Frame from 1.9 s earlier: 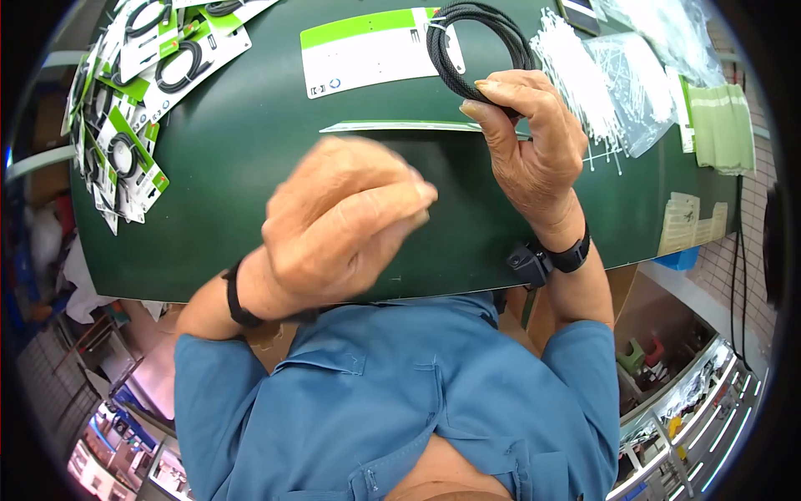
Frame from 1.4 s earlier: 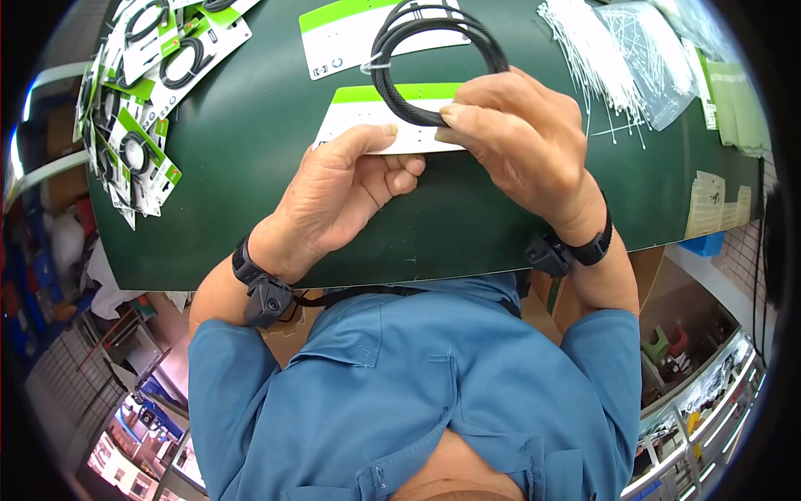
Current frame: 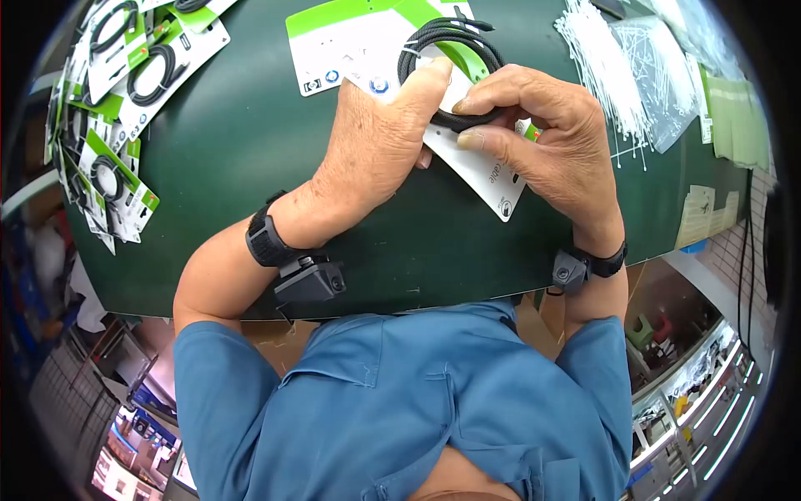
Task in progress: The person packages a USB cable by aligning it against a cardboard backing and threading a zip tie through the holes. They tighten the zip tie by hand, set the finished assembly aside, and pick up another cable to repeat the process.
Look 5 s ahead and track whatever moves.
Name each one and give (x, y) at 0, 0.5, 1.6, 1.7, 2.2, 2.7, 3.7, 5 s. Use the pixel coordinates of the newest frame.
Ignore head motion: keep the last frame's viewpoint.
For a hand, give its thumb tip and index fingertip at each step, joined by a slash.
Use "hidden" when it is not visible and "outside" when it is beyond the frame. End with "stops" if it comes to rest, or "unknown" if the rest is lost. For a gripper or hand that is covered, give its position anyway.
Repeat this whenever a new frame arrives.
coiled black USB cable: (451, 75) (451, 72) (431, 54) (426, 51) (426, 45) (464, 152) hidden hidden
green and white backing card: (451, 106) (444, 101) (438, 66) (435, 62) (440, 49) (466, 110) (513, 233) (509, 278)
white zip tie: hidden hidden hidden hidden hidden hidden (579, 56) (614, 203)
left hand: (440, 91)/(447, 66) (443, 75)/(445, 66) (422, 52)/(417, 42) (418, 49)/(410, 37) (422, 38)/(407, 17) (436, 124)/(446, 84) (462, 231)/(515, 210) (473, 250)/(537, 259)
right hand: (464, 139)/(463, 104) (461, 138)/(456, 107) (571, 60)/(583, 45) (582, 62)/(591, 51) (593, 63)/(600, 64) (605, 57)/(605, 47) (586, 62)/(586, 58) (559, 208)/(585, 197)

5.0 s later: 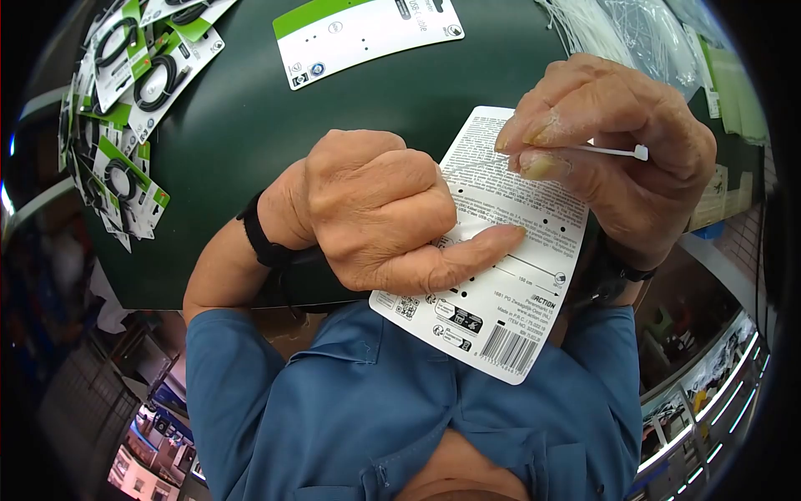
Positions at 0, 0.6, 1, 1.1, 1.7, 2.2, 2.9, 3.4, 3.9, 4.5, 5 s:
coiled black USB cable: hidden hidden hidden hidden outside (384, 15) outside (401, 12) (395, 6) (399, 7) (402, 8)
green and white backing card: (488, 248) (486, 248) (487, 246) (488, 244) outside (392, 7) outside outside outside outside outside
white zip tie: (582, 149) (561, 154) (516, 170) (516, 159) (376, 88) (406, 93) (383, 132) (404, 135) (411, 144) (410, 146) (403, 143)
left hand: (452, 222)/(512, 225) (453, 224)/(512, 224) (467, 215)/(518, 209) (456, 216)/(509, 204) outside (375, 13)/(369, 4) outside (389, 14)/outside (379, 4)/outside unknown
right hand: (524, 164)/(539, 141) (511, 171)/(521, 151) (501, 193)/(500, 174) (501, 187)/(499, 159) (467, 94)/(465, 81) (431, 94)/(407, 76) (401, 131)/(372, 126) (419, 93)/(398, 82) (421, 97)/(400, 87) (416, 108)/(405, 93) (411, 111)/(406, 96)

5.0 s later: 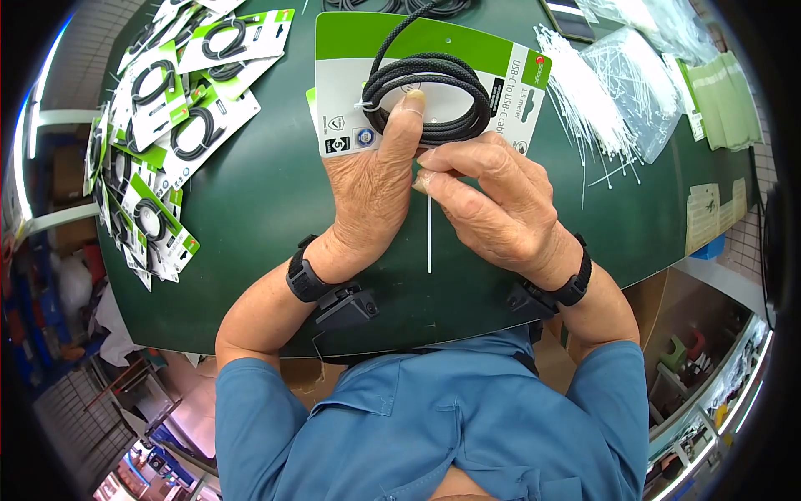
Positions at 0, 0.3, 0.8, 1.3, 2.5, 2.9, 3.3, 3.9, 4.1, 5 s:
coiled black USB cable: (425, 98) (440, 105) (448, 103) (446, 111) (444, 112) (447, 114) (448, 115) (448, 113) (448, 114) (435, 116)
white zip tie: (429, 213) (459, 156) (463, 113) (452, 150) (447, 182) (443, 185) (444, 183) (450, 183) (444, 183) (431, 161)
left hand: (418, 99)/(398, 80) (427, 101)/(410, 81) (438, 104)/(429, 96) (435, 111)/(429, 102) (436, 117)/(431, 107) (437, 119)/(429, 109) (440, 118)/(432, 111) (443, 125)/(439, 112) (439, 125)/(436, 115) (426, 115)/(424, 106)
right hand: (433, 185)/(433, 176) (450, 164)/(463, 151) (463, 127)/(455, 113) (459, 177)/(434, 164) (462, 169)/(452, 154) (455, 169)/(452, 165) (461, 166)/(458, 162) (464, 152)/(459, 145) (463, 163)/(454, 157) (615, 74)/(617, 59)

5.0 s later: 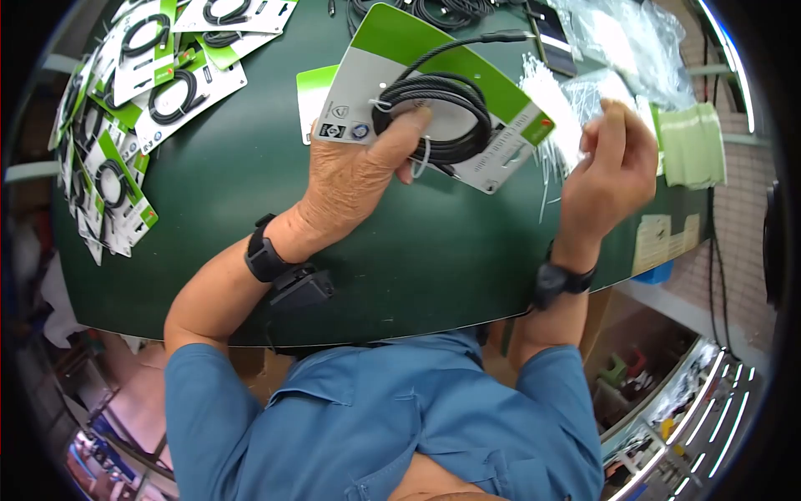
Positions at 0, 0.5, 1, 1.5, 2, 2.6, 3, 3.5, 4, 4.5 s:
coiled black USB cable: (433, 118) (465, 181) (472, 172) (511, 260) (440, 114) (449, 114) (459, 118) (436, 154) (444, 149) (449, 152)
green and white backing card: (431, 100) (472, 156) (473, 160) (441, 215) (454, 119) (449, 131) (458, 130) (464, 154) (465, 145) (462, 145)
white zip tie: (422, 158) (434, 209) (453, 203) (466, 162) (454, 156) (440, 150) (450, 155) (438, 179) (440, 166) (440, 166)
left hand: (427, 115)/(424, 106) (456, 173)/(453, 153) (469, 173)/(463, 154) (449, 202)/(452, 187) (437, 134)/(436, 115) (441, 118)/(439, 104) (434, 113)/(425, 97) (414, 150)/(441, 96) (413, 146)/(447, 109) (420, 148)/(438, 132)
right hand: (596, 109)/(600, 97) (506, 199)/(493, 192) (485, 170)/(484, 128) (481, 137)/(479, 146) (533, 103)/(514, 98) (509, 115)/(500, 101) (514, 117)/(507, 101) (489, 142)/(493, 115) (478, 142)/(489, 125) (471, 150)/(483, 132)

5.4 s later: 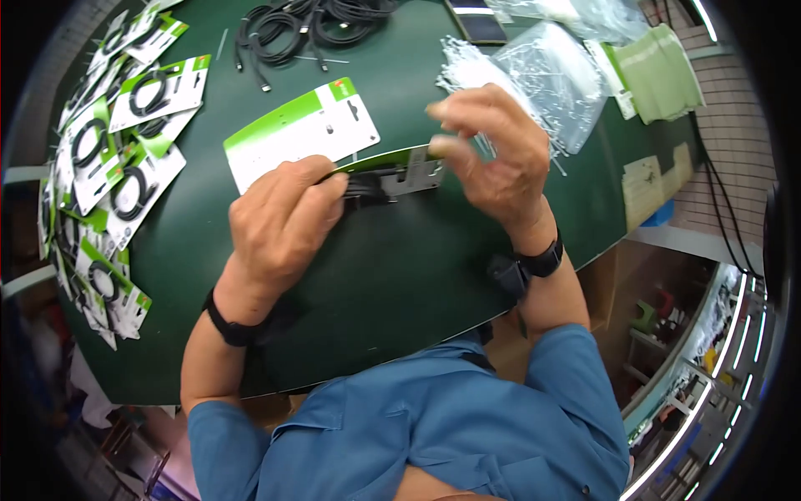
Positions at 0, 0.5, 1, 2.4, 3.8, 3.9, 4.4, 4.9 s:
coiled black USB cable: (363, 189) (381, 217) (381, 217) (395, 234) (392, 231) (391, 232) (396, 232) (396, 236)
green and white backing card: (376, 175) (395, 203) (399, 204) (411, 224) stops
white zip tie: (364, 186) (368, 176) (369, 176) (383, 191) hidden hidden hidden hidden
white zip tie: hidden (465, 121) (444, 106) (406, 152) (384, 170) (389, 196) (390, 228) (398, 222)
left hand: (335, 187)/(334, 180) (351, 213)/(353, 208) (353, 214)/(353, 210) (366, 235)/(367, 225) stops
right hand: (432, 139)/(436, 118) (464, 117)/(473, 112) (457, 111)/(468, 113) (395, 133)/(405, 149) (373, 163)/(384, 173) (374, 172)/(382, 182) (382, 177)/(388, 176) (380, 198)/(389, 188)

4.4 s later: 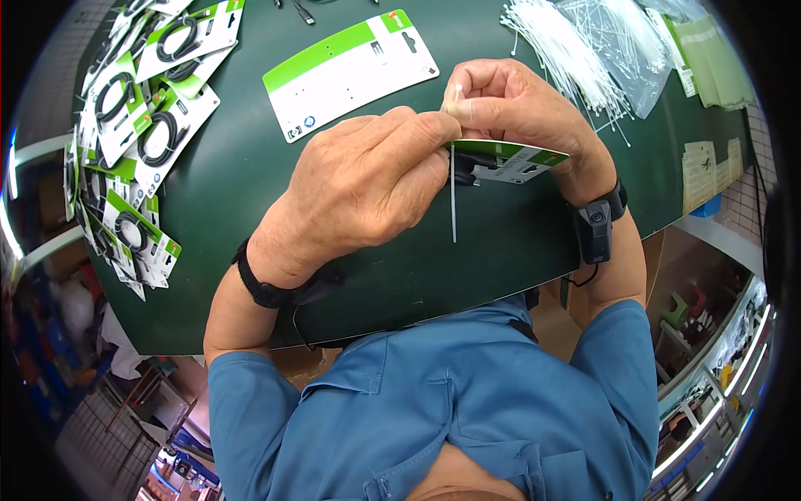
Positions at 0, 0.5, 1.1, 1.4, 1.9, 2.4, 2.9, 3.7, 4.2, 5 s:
coiled black USB cable: (462, 169) (461, 174) (450, 180) (428, 178) (425, 172) (425, 176) (427, 178) (429, 180) (430, 179) (423, 175)
green and white backing card: (476, 159) (472, 164) (461, 172) (441, 173) (435, 174) (435, 179) (436, 180) (440, 182) (443, 180) (432, 175)
white zip tie: (453, 165) (463, 159) (464, 145) (433, 99) (429, 109) (419, 115) (420, 110) (418, 105) (427, 113) (432, 128)
left hand: (424, 165)/(429, 156) (419, 169)/(431, 159) (414, 164)/(423, 153) (411, 154)/(411, 138) (404, 148)/(405, 135) (409, 150)/(407, 139) (412, 154)/(413, 143) (412, 157)/(415, 147) (416, 152)/(419, 141) (405, 152)/(433, 122)
right hand: (447, 106)/(453, 108) (444, 130)/(453, 121) (446, 121)/(445, 113) (490, 71)/(479, 60) (429, 119)/(429, 112) (420, 106)/(424, 100) (419, 98)/(420, 92) (416, 109)/(414, 97) (431, 118)/(408, 107) (444, 158)/(423, 143)

